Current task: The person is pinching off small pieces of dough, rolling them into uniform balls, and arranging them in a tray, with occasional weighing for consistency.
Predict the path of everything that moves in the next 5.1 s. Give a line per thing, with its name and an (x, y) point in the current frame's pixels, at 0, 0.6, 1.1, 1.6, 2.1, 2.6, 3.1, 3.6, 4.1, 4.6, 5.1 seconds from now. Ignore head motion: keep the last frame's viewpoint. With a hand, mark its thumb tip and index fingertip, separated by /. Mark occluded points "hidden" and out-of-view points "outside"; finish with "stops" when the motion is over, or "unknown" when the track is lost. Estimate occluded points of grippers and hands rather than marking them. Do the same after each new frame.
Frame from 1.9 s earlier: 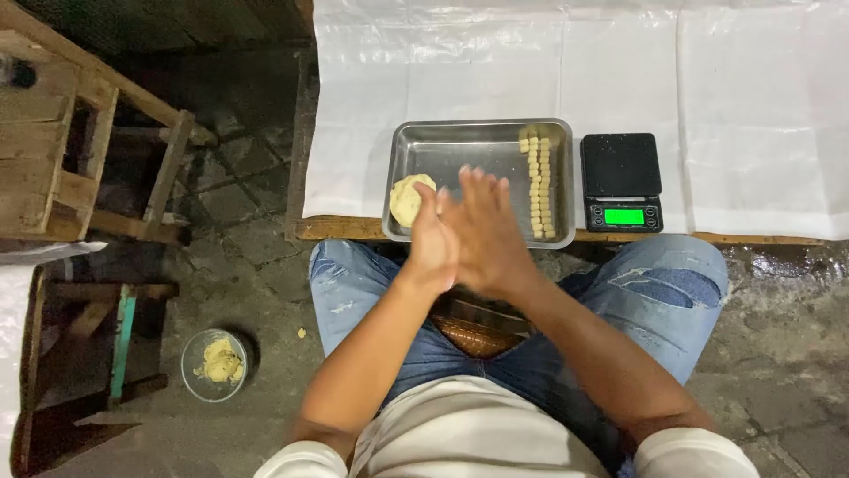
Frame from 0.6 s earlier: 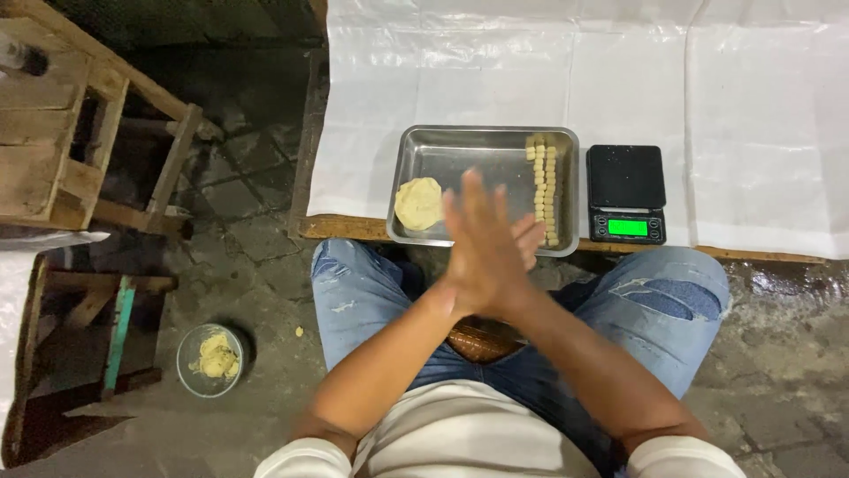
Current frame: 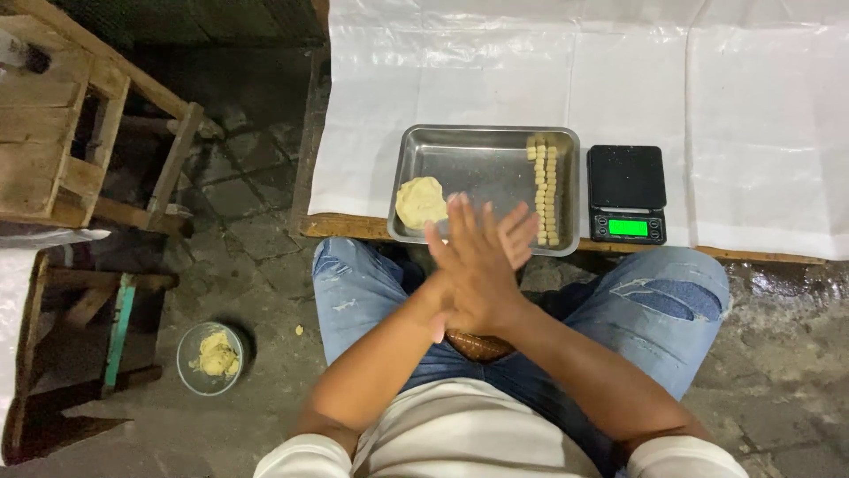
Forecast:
left hand: (469, 207)/(522, 201) (424, 186)/(502, 184) (440, 299)/(470, 205) (435, 291)/(448, 192) (464, 201)/(521, 189) (460, 202)/(525, 198) (459, 211)/(527, 205) (464, 212)/(541, 204) (442, 203)/(522, 202) (435, 185)/(508, 178) (441, 184)/(518, 182)
right hand: (429, 335)/(426, 227) (432, 342)/(425, 230) (444, 317)/(447, 208) (446, 304)/(457, 194) (438, 320)/(445, 209) (464, 319)/(466, 188) (472, 304)/(486, 174) (483, 285)/(506, 154) (486, 279)/(500, 156) (466, 307)/(470, 197) (459, 326)/(461, 204)

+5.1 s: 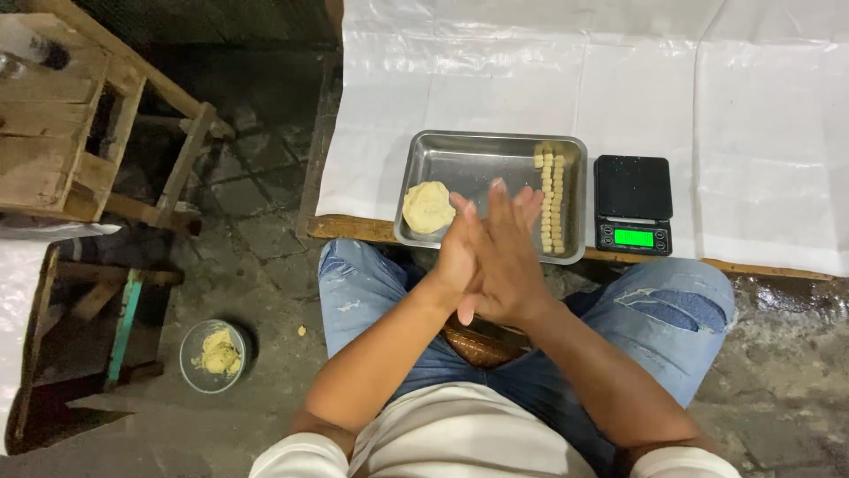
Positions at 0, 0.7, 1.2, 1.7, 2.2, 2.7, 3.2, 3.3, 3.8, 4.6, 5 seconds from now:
left hand: (449, 188)/(525, 188) (461, 294)/(514, 186) (459, 210)/(541, 221) (433, 189)/(514, 187) (431, 189)/(519, 177) (433, 188)/(521, 177) (460, 205)/(521, 176) (436, 196)/(514, 162) (448, 193)/(507, 154) (452, 178)/(511, 162) (479, 207)/(514, 217)
right hand: (463, 328)/(469, 207) (477, 315)/(490, 188) (476, 289)/(499, 177) (469, 314)/(474, 201) (456, 339)/(457, 222) (455, 354)/(446, 232) (477, 356)/(467, 218) (465, 357)/(464, 222) (487, 321)/(488, 194) (475, 228)/(477, 202) (488, 225)/(491, 209)

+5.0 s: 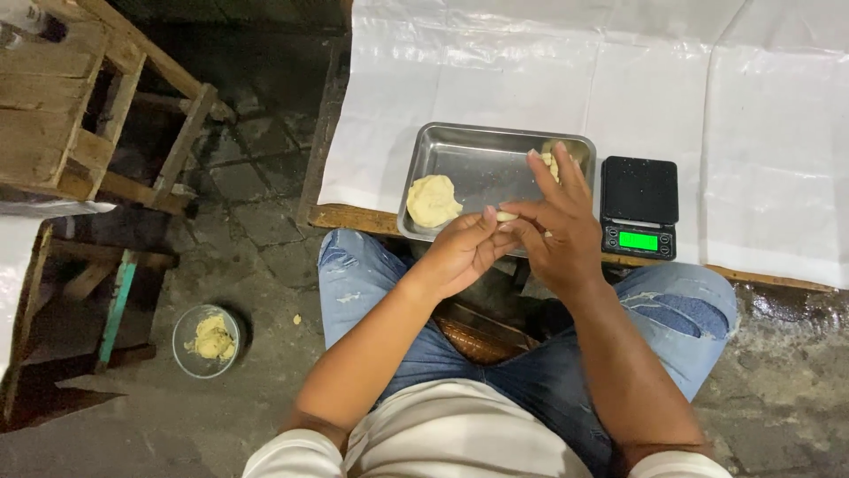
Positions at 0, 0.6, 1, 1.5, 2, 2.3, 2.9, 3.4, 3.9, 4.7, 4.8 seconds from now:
small shaped dough piece: (505, 216) (506, 219) hidden hidden hidden hidden (505, 230) (502, 233) (503, 228) stops
left hand: (489, 202)/(523, 214) (493, 209)/(521, 211) (494, 213)/(513, 216) (503, 226)/(513, 228) (502, 230)/(509, 230) (504, 233)/(511, 229) (506, 233)/(513, 227) (495, 226)/(506, 224) (499, 223)/(512, 224) (499, 230)/(515, 219) (501, 231)/(516, 222)
right hand: (497, 221)/(501, 205) (498, 225)/(501, 208) (499, 226)/(490, 201) (500, 234)/(488, 216) (498, 236)/(491, 221) (496, 237)/(489, 222) (493, 245)/(494, 216) (493, 250)/(489, 223) (495, 243)/(491, 216) (498, 242)/(493, 217) (502, 237)/(495, 220)

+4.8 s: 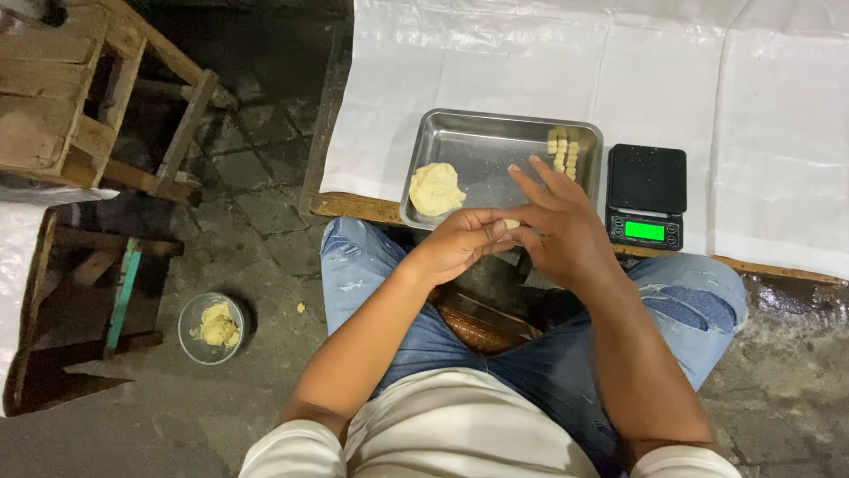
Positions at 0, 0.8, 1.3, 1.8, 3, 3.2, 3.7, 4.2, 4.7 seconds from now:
small shaped dough piece: (512, 223) (513, 224) (516, 242) stops
left hand: (504, 223)/(519, 215) (520, 231)/(516, 214) (519, 247)/(518, 226) (514, 249)/(516, 229) (510, 251)/(510, 237) (513, 254)/(512, 241) stops
right hand: (505, 230)/(498, 213) (510, 229)/(504, 201) (512, 235)/(498, 232) (508, 243)/(496, 229) (505, 251)/(497, 232) (503, 256)/(500, 236) (509, 250)/(497, 230) (509, 256)/(503, 239) (505, 263)/(499, 234)

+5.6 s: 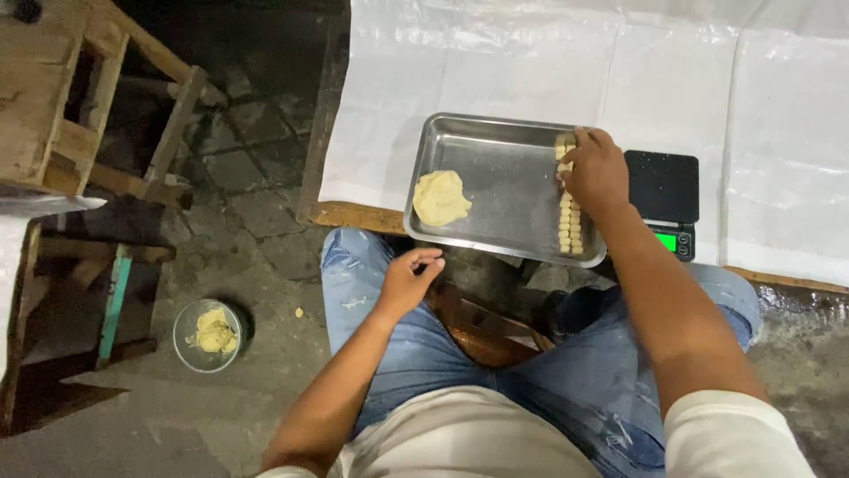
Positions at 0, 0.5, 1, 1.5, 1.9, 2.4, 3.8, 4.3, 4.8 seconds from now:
left hand: (444, 266)/(441, 256) (445, 268)/(447, 259) (446, 268)/(448, 260) (445, 268)/(446, 260) (452, 273)/(454, 261) (438, 225)/(429, 195) (461, 214)/(455, 191) (496, 233)/(504, 223) (492, 230)/(494, 233)
right hand: (561, 176)/(567, 163) (558, 169)/(558, 163) (546, 172)/(568, 153) (546, 175)/(564, 143) (452, 196)/(448, 178) (450, 199)/(446, 189) (521, 229)/(528, 221) (514, 230)/(509, 223) (501, 240)/(503, 224)

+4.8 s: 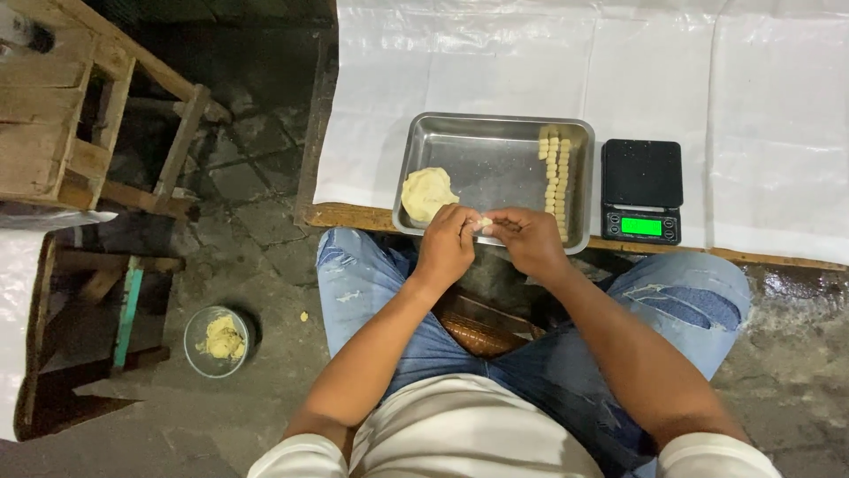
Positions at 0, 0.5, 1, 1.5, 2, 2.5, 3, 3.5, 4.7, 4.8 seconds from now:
small teardrop dough piece: (483, 224) (485, 217) (486, 217) (480, 219) (610, 153) (646, 185) stops
left hand: (476, 220)/(479, 223) (481, 222)/(483, 208) (478, 221)/(480, 212) (475, 221)/(476, 211) (424, 192)/(424, 187) (424, 198)/(426, 197) stops
right hand: (487, 231)/(488, 215) (493, 218)/(490, 213) (489, 230)/(490, 213) (487, 225)/(486, 222) (611, 157)/(609, 149) (657, 185)/(660, 188) (704, 155)/(703, 153) (712, 152)/(709, 150) (702, 151)/(700, 151) (700, 152)/(699, 152)

